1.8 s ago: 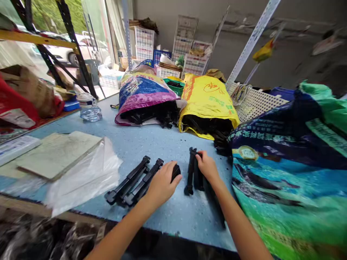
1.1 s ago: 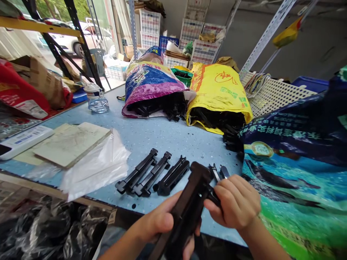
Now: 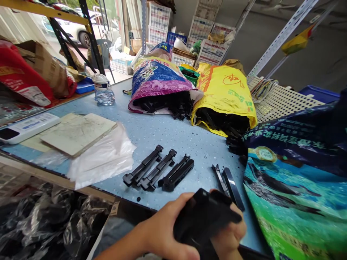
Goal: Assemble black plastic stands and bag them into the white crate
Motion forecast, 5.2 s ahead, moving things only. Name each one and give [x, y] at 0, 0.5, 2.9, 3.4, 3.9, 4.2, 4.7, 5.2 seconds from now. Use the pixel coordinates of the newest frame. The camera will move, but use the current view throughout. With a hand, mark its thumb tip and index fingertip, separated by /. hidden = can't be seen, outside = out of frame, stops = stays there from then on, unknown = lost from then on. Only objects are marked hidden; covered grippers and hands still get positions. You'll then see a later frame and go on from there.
black plastic stand: [202, 220] [196, 228] [165, 186] [179, 209] [165, 219] [166, 179] [199, 172] [199, 172]
black plastic stand parts: [229, 186] [229, 186] [229, 186] [229, 186] [229, 186] [230, 180] [246, 201] [215, 203]
left hand: outside/[202, 199] [175, 237]/[197, 219] [157, 206]/[169, 175] [171, 243]/[179, 184] [170, 215]/[177, 187] [171, 168]/[169, 157] [213, 177]/[212, 165] [198, 180]/[204, 180]
right hand: [226, 204]/[212, 213] [210, 207]/[202, 225] unknown

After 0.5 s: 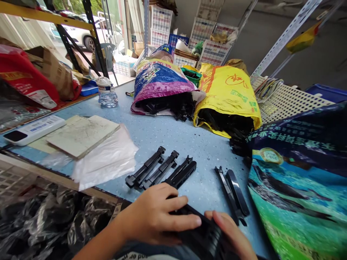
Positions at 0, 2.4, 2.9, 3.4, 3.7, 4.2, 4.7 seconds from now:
black plastic stand: [200, 233] [167, 189] [182, 213] [168, 223] [168, 182] [202, 175] [202, 175]
black plastic stand parts: [233, 195] [233, 195] [233, 195] [233, 195] [235, 184] [252, 207] [220, 209]
left hand: [178, 241]/[201, 224] [160, 209]/[171, 178] [174, 248]/[182, 187] [173, 219]/[180, 190] [174, 170]/[172, 159] [217, 180]/[215, 167] [201, 184]/[207, 183]

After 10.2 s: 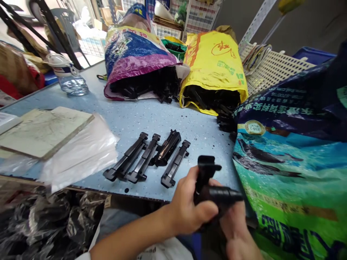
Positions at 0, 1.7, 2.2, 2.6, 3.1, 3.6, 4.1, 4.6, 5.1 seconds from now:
black plastic stand parts: [213, 191] [188, 152] stops
black plastic stand: [126, 157] hidden hidden hidden [117, 168] [89, 149] [106, 144] [82, 144] [96, 148]
clear plastic bag: hidden [87, 145] [86, 144] [85, 142] [84, 144] [84, 141] [74, 140] [66, 137] [63, 133]
left hand: [231, 226]/[221, 175] [80, 146]/[83, 147] [71, 140]/[79, 138] [74, 141]/[75, 136] [74, 145]/[79, 140] [81, 147]/[83, 140] [65, 136]/[76, 133] [61, 129]/[71, 131] [56, 125]/[67, 127]

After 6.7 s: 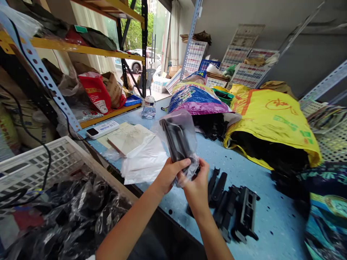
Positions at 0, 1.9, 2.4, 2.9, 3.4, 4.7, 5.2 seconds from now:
black plastic stand: [179, 148] [64, 242] hidden hidden hidden hidden hidden
black plastic stand: [192, 206] [192, 206] [192, 206] [192, 189] [188, 191] [189, 194] [210, 183]
clear plastic bag: [179, 143] [64, 242] hidden hidden hidden hidden hidden
clear plastic bag: hidden [147, 157] [147, 157] [147, 157] [150, 156] [151, 158] [184, 166]
left hand: [190, 161]/[191, 158] [72, 216]/[72, 216] [132, 145]/[130, 142] [143, 142]/[144, 136] [139, 151]/[140, 150] [155, 143]/[151, 145] [193, 156]/[188, 160]

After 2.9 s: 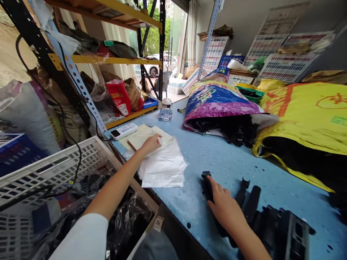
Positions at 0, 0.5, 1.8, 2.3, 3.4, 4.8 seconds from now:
black plastic stand: [214, 202] [210, 204] [219, 212] [259, 208] [260, 218] [130, 217]
clear plastic bag: [164, 160] [167, 160] [171, 163] [217, 180] [241, 173] [137, 205]
left hand: [161, 145]/[161, 139] [156, 154]/[157, 154] [173, 147]/[168, 149] [220, 168]/[213, 171] [237, 189]/[234, 182] [163, 221]/[155, 197]
right hand: [212, 200]/[209, 177] [208, 204]/[205, 185] [211, 209]/[204, 185] [249, 198]/[241, 180] [233, 203]/[246, 194] unknown

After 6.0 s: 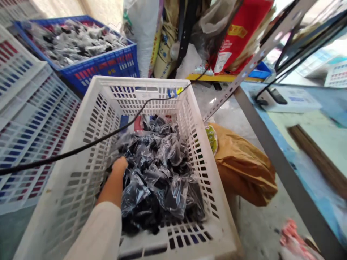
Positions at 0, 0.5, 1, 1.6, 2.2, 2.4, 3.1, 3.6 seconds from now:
black plastic stand: [120, 155] [125, 172] hidden hidden hidden hidden hidden hidden
clear plastic bag: [120, 153] [125, 172] hidden hidden hidden hidden hidden hidden
left hand: [127, 155]/[123, 152] [162, 171]/[159, 168] outside outside outside outside outside outside

